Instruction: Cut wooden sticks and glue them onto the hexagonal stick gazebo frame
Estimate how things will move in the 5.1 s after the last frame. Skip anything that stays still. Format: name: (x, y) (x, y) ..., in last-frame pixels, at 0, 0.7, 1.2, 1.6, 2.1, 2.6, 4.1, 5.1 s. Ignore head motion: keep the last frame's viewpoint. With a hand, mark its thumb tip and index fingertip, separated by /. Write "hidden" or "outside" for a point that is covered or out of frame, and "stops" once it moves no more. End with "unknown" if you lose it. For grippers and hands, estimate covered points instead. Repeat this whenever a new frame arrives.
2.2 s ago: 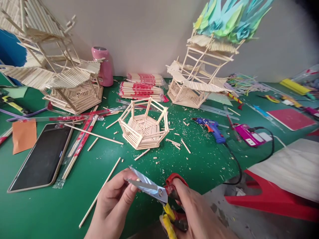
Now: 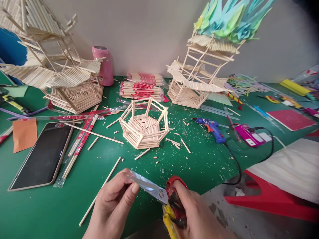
scissors with red and yellow handles: (163, 196) (164, 192) (163, 196) (163, 196) (164, 191) (165, 192) (162, 175) (172, 173)
tiny wooden stick piece: hidden (138, 179) (137, 180) (136, 181) (135, 182) (136, 185) (148, 188) (140, 162)
left hand: (139, 184)/(142, 188) (138, 183)/(140, 182) (133, 183)/(140, 186) (135, 185)/(139, 189) (133, 184)/(138, 188) (136, 188)/(138, 195) (148, 188)/(147, 199) (140, 161)/(141, 168)
right hand: (170, 213)/(172, 202) (170, 213)/(172, 195) (171, 216)/(168, 195) (170, 216)/(169, 201) (169, 212)/(171, 190) (169, 212)/(175, 194) (149, 188)/(156, 183) (173, 192)/(177, 177)

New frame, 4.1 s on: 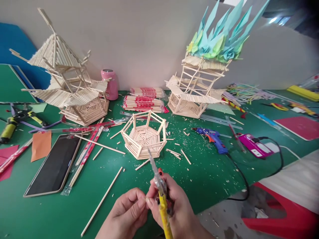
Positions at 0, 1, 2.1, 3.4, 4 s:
scissors with red and yellow handles: (160, 185) (170, 184) (160, 191) (161, 196) (161, 195)
tiny wooden stick piece: (146, 198) (138, 172) (133, 176) (135, 181) (135, 181)
left hand: (145, 198)/(145, 209) (137, 171)/(139, 177) (133, 177)/(135, 179) (135, 181)/(135, 184) (136, 182)/(136, 185)
right hand: (148, 199)/(154, 194) (171, 204)/(175, 189) (165, 210)/(167, 190) (169, 212)/(170, 198) (172, 212)/(171, 198)

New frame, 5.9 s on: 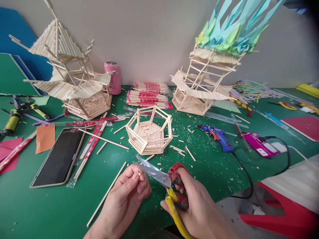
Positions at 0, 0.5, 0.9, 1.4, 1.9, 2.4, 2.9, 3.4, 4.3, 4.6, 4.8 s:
scissors with red and yellow handles: (167, 181) (163, 186) (163, 188) (164, 190) (166, 180) (167, 188) (167, 188) (166, 188) (168, 188) stops
left hand: (139, 172)/(141, 181) (135, 172)/(136, 173) (136, 173)/(137, 177) (136, 174)/(138, 181) (140, 175)/(141, 187) (136, 177)/(137, 186) (138, 177)/(138, 187) (138, 177)/(140, 184) (139, 177)/(141, 181) (141, 181)/(143, 182) (141, 182)/(143, 184)
right hand: (164, 199)/(174, 187) (166, 200)/(172, 186) (166, 203)/(174, 191) (168, 202)/(174, 192) (166, 197)/(173, 189) (170, 198)/(177, 188) (171, 199)/(180, 190) (172, 197)/(178, 190) (172, 204)/(177, 189) (172, 205)/(177, 189) (172, 207)/(177, 191)

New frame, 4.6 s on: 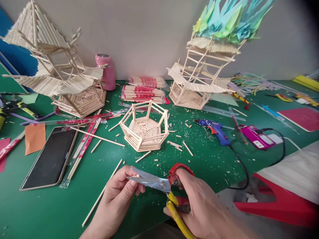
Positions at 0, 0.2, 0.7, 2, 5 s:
scissors with red and yellow handles: (165, 185) (165, 186) (164, 190) (168, 194) hidden
tiny wooden stick piece: (138, 175) (138, 176) (137, 178) hidden (126, 163)
long wooden stick: (102, 193) (102, 193) (102, 193) (102, 193) (120, 162)
left hand: (135, 179)/(138, 180) (136, 180)/(138, 182) (135, 180)/(138, 187) (137, 184)/(142, 194) (118, 166)/(118, 170)
right hand: (169, 201)/(174, 185) (169, 203)/(174, 187) (165, 205)/(172, 194) (170, 209)/(179, 200) unknown

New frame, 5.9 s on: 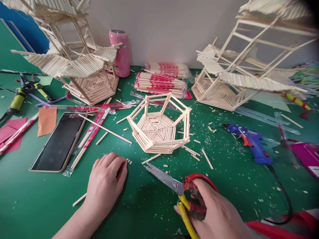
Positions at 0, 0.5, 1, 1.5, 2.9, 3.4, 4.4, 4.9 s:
scissors with red and yellow handles: (178, 188) (177, 189) (178, 188) (177, 188) (167, 200) (168, 203) (165, 199) (167, 201)
long wooden stick: (82, 198) (82, 200) (83, 199) (83, 198) (134, 193) (138, 196) (138, 192) (143, 196)
left hand: (126, 162)/(127, 164) (127, 163)/(127, 164) (127, 163)/(127, 165) (127, 163)/(127, 165) (129, 190)/(130, 190) (133, 193)/(134, 195) (132, 193)/(137, 194) (138, 195)/(139, 195)
right hand: (183, 201)/(189, 189) (186, 202)/(189, 191) (185, 202)/(191, 193) (185, 201)/(192, 195) (174, 228)/(179, 205) (176, 233)/(180, 209) (165, 228)/(175, 203) (172, 230)/(176, 204)

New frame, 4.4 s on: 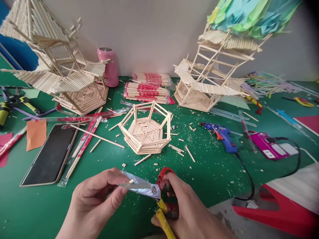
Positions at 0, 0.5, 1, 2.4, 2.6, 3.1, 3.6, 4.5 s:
scissors with red and yellow handles: (156, 192) (158, 193) (159, 191) (162, 193) (162, 193) (159, 190) stops
long wooden stick: (131, 182) (135, 184) (136, 183) (140, 182) (138, 186) (137, 180) (137, 178) (137, 177)
left hand: (126, 186)/(130, 185) (132, 187)/(132, 187) (134, 188)/(136, 187) (139, 188)/(150, 197) (137, 189)/(142, 203) (137, 185)/(144, 194) (140, 185)/(146, 189) (138, 183)/(147, 188)
right hand: (157, 216)/(164, 193) (163, 216)/(165, 194) (163, 212)/(166, 194) (168, 216)/(167, 197) (167, 217)/(171, 197) (164, 216)/(168, 195) (164, 214)/(167, 194) (163, 211)/(166, 194)

